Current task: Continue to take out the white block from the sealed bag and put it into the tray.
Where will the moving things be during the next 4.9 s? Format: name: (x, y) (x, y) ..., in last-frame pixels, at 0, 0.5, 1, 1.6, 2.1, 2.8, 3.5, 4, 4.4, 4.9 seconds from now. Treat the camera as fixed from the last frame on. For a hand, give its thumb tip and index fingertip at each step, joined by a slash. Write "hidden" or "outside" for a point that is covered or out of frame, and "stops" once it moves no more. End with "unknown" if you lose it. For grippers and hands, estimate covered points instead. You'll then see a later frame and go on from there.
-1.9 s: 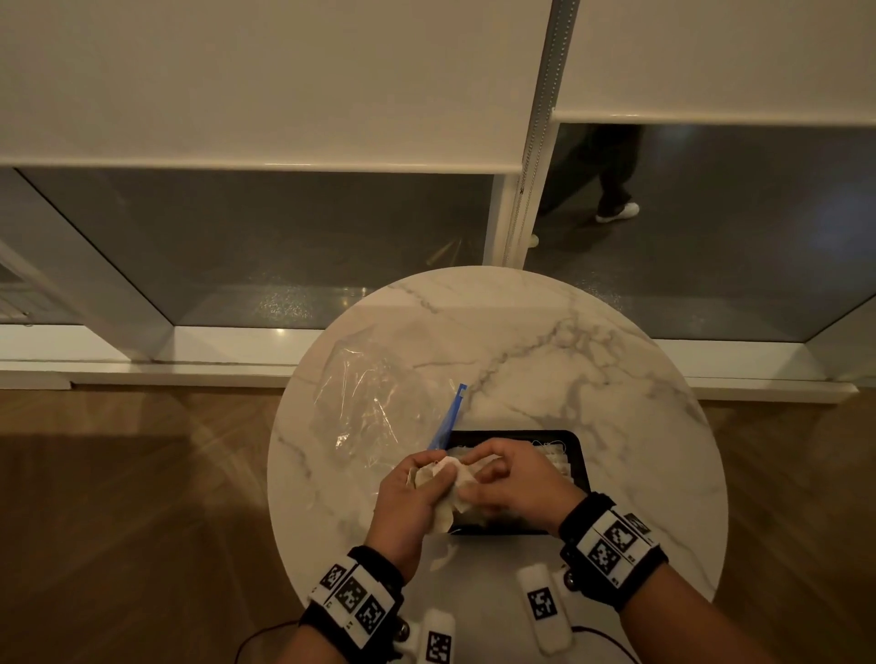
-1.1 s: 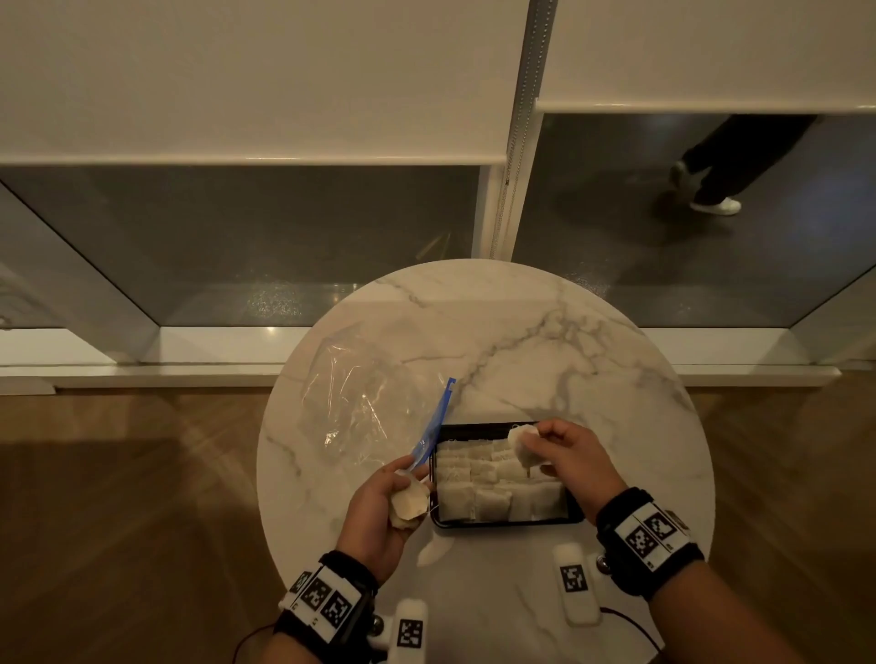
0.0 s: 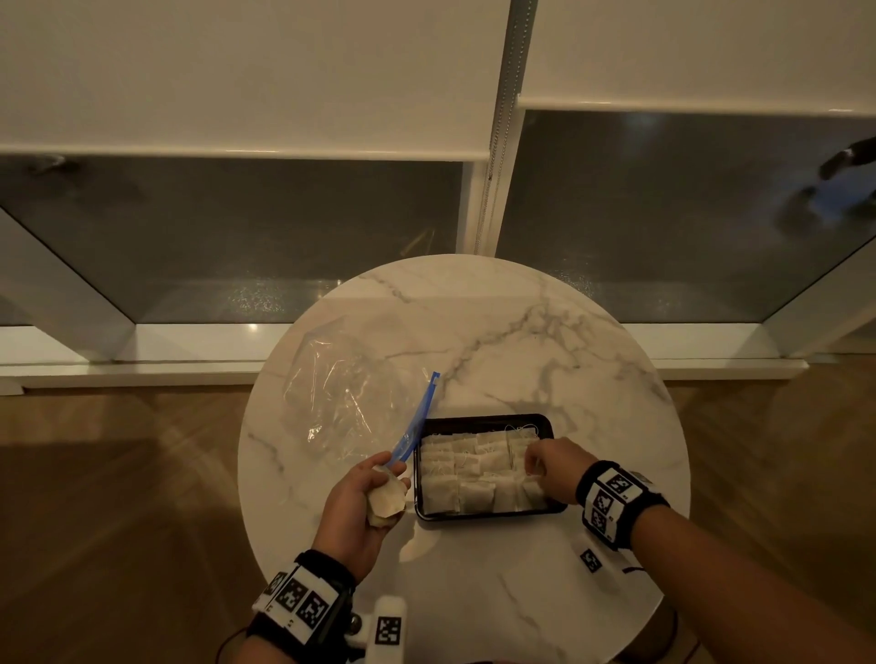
bunch of white blocks: (386, 500) (385, 498) (380, 501) (408, 475) (394, 471) (375, 484) (376, 484) (381, 484) (392, 478) (415, 481)
white block: hidden hidden hidden (420, 461) (462, 434) (513, 488) (506, 489) (509, 488) (509, 488) hidden
left hand: (385, 477)/(394, 457) (383, 476)/(390, 457) (379, 481)/(385, 460) (402, 454)/(418, 430) (401, 468)/(399, 436) (381, 478)/(378, 447) (383, 476)/(381, 446) (389, 477)/(387, 447) (399, 475)/(397, 444) (412, 458)/(421, 432)
right hand: (550, 476)/(530, 476) (536, 459)/(520, 452) (482, 482)/(471, 478) (422, 475)/(435, 456) (474, 432)/(466, 419) (517, 475)/(511, 478) (509, 480)/(499, 478) (539, 480)/(522, 469) (540, 468)/(535, 457) (431, 457)/(443, 450)

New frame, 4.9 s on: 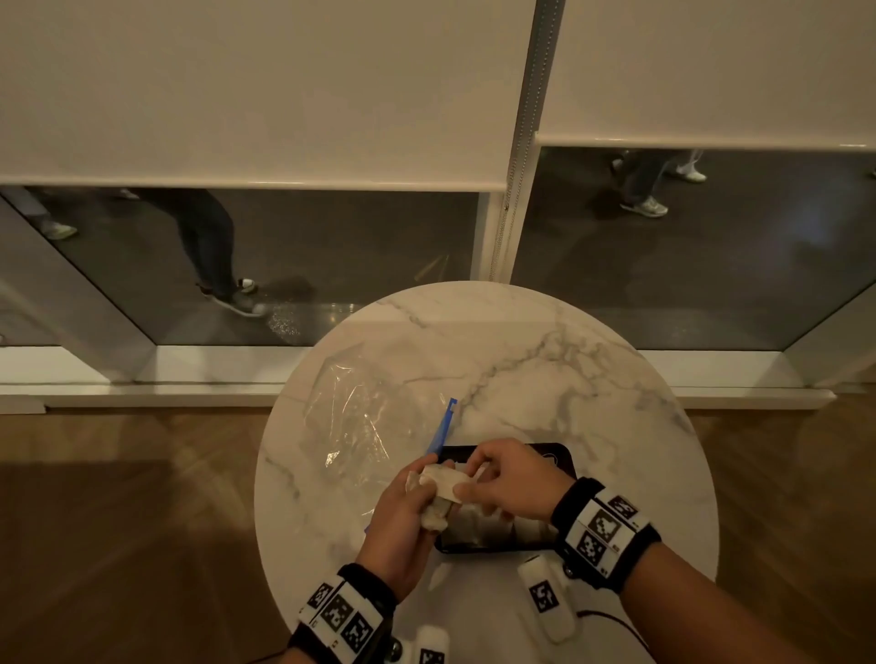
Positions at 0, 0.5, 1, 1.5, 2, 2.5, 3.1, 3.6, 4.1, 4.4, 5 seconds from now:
bunch of white blocks: (434, 511) (431, 513) (418, 493) (408, 498) (407, 510) (396, 509) (436, 512) hidden hidden hidden (411, 526)
white block: (446, 482) (459, 501) (479, 475) (505, 491) (509, 493) (503, 525) hidden hidden hidden hidden hidden
white block: hidden hidden hidden hidden hidden hidden (441, 504) (458, 519) (451, 526) (453, 526) hidden
left hand: (431, 487)/(440, 460) (445, 483)/(449, 482) (414, 452)/(434, 460) (401, 473)/(418, 471) (403, 485)/(412, 485) (393, 483)/(401, 481) (441, 488)/(443, 492) (439, 504)/(441, 503) (398, 507)/(403, 506) (393, 509)/(399, 508) (394, 479)/(423, 482)
right hand: (452, 487)/(463, 480) (441, 475)/(442, 474) (477, 467)/(469, 451) (508, 472)/(507, 477) (505, 485)/(509, 488) (497, 519)/(497, 519) (473, 480)/(471, 471) (458, 505)/(454, 502) (461, 517)/(456, 512) (467, 516)/(459, 516) (444, 479)/(442, 476)

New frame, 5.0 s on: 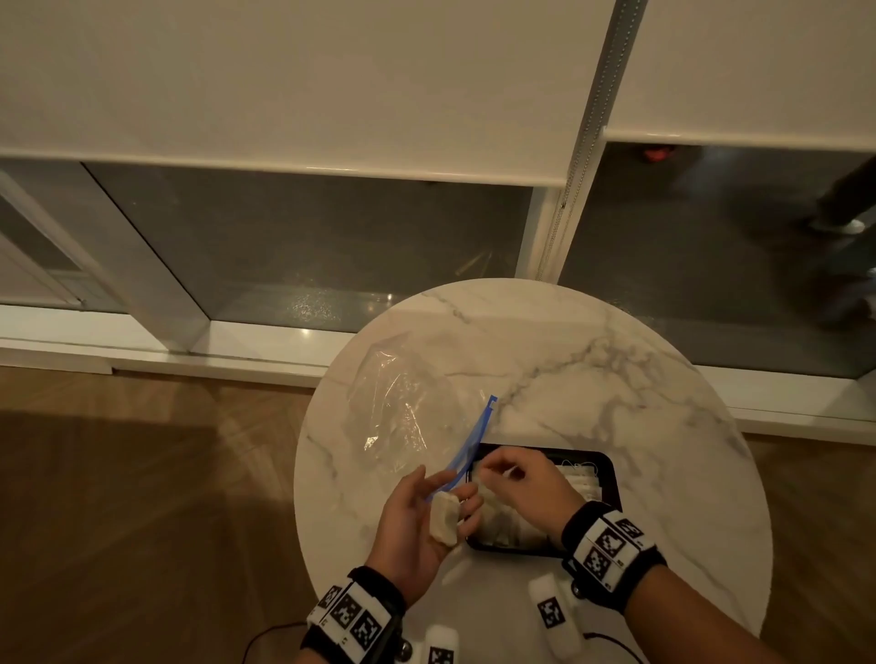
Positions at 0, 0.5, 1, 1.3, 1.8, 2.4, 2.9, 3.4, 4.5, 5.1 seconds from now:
bunch of white blocks: (445, 518) (479, 523) (532, 500) (529, 518) (519, 529) (528, 523) (535, 519) stops
left hand: (433, 469)/(461, 476) (461, 461)/(495, 474) (466, 493)/(472, 492) (500, 522)/(502, 511) (507, 535)/(502, 514) (502, 533)/(500, 523) (518, 557)/(510, 541) (539, 577)/(538, 557) (518, 554)/(527, 530) (518, 546)/(526, 518)
right hand: (482, 475)/(480, 472) (485, 505)/(487, 504) (541, 479)/(542, 481) (545, 498)/(527, 496) (523, 500)/(509, 505) (515, 510)/(503, 505) (566, 490)/(561, 489) (579, 550)/(579, 559) (582, 560)/(560, 540) (593, 558)/(561, 530)

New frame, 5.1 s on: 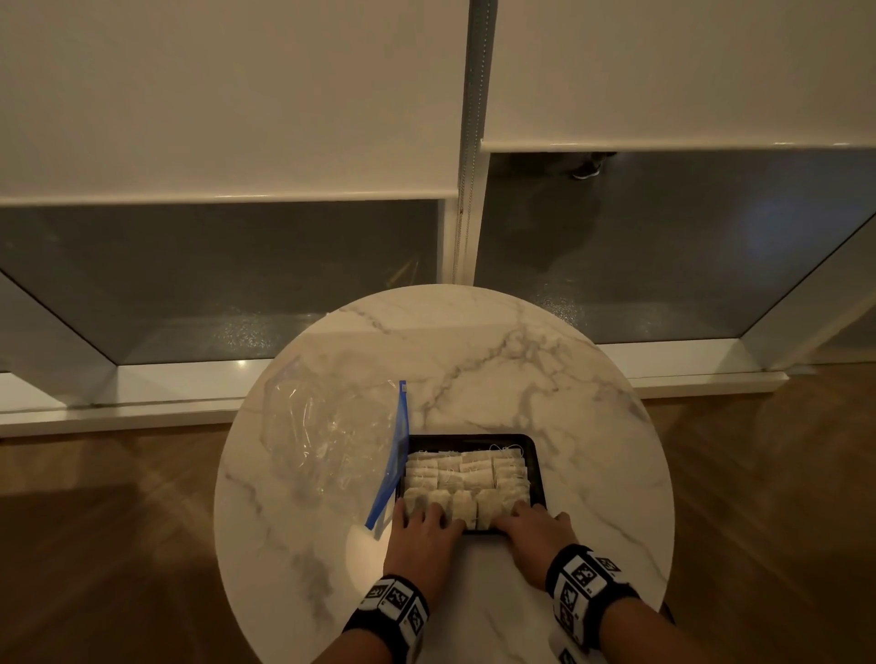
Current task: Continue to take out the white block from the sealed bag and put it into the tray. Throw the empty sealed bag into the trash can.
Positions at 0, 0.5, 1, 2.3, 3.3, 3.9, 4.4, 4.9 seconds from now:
clear zip bag with blue seal: (335, 431) (335, 431) (332, 434) (408, 400) (759, 555) outside outside outside
left hand: (450, 544)/(456, 515) (439, 535)/(445, 522) (298, 435)/(243, 436) (332, 460)/(310, 419) (801, 602)/(779, 576) (800, 600)/(829, 643) outside outside
right hand: (520, 540)/(490, 520) (503, 532)/(496, 521) (391, 493)/(381, 480) (502, 409)/(498, 395) (800, 650)/(811, 545) outside outside outside

